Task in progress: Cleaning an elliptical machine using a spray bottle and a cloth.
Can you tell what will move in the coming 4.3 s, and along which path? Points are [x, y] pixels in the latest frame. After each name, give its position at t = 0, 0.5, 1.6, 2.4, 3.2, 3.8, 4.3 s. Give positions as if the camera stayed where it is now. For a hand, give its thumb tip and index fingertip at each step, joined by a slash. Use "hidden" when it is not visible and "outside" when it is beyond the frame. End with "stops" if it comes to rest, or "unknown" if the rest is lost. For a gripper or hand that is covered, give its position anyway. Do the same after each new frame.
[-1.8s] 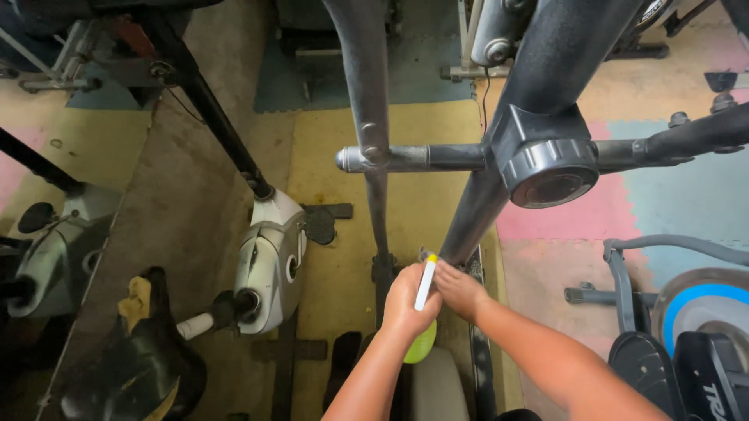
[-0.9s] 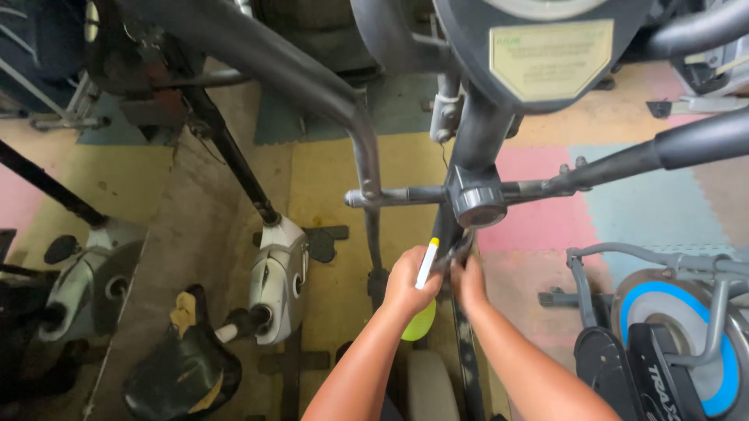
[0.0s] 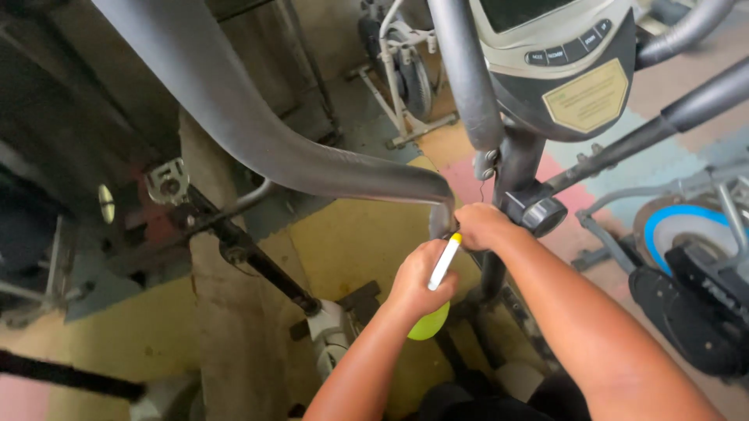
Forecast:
yellow-green spray bottle with white trigger head: [432, 299] [415, 299] [397, 297] [411, 297] [399, 302] [410, 320] [455, 296]
grey cleaning cloth: [459, 226] [458, 225] [440, 228] [445, 228] [437, 203] [436, 207] [544, 178]
left hand: [451, 277]/[449, 257] [434, 273]/[433, 257] [412, 269]/[411, 255] [433, 258]/[432, 246] [414, 267]/[411, 258] [425, 282]/[422, 272] [475, 261]/[472, 249]
right hand: [462, 239]/[463, 232] [458, 233]/[449, 223] [445, 236]/[451, 203] [439, 250]/[444, 218] [427, 228]/[443, 196] [426, 228]/[443, 207] [513, 206]/[523, 173]

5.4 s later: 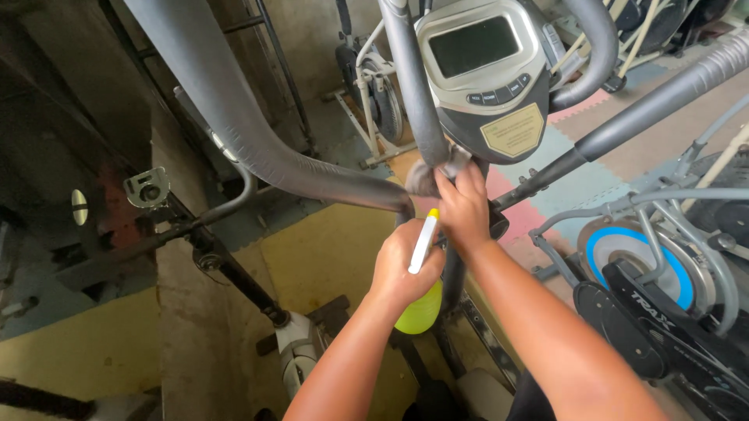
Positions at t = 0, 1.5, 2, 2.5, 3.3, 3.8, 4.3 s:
yellow-green spray bottle with white trigger head: [420, 285] [446, 268] [431, 268] [420, 266] [427, 252] [475, 241] [504, 223]
grey cleaning cloth: [433, 174] [436, 161] [444, 163] [465, 166] [453, 167] [520, 174] [532, 98]
left hand: [434, 251]/[432, 241] [470, 218]/[459, 218] [458, 224]/[445, 222] [451, 225]/[438, 221] [452, 208]/[440, 208] [496, 188]/[477, 193] [524, 160]/[502, 169]
right hand: [447, 198]/[443, 170] [446, 184]/[438, 154] [456, 182]/[446, 157] [459, 191]/[469, 156] [456, 184]/[452, 160] [538, 182]/[531, 167] [545, 129]/[534, 97]

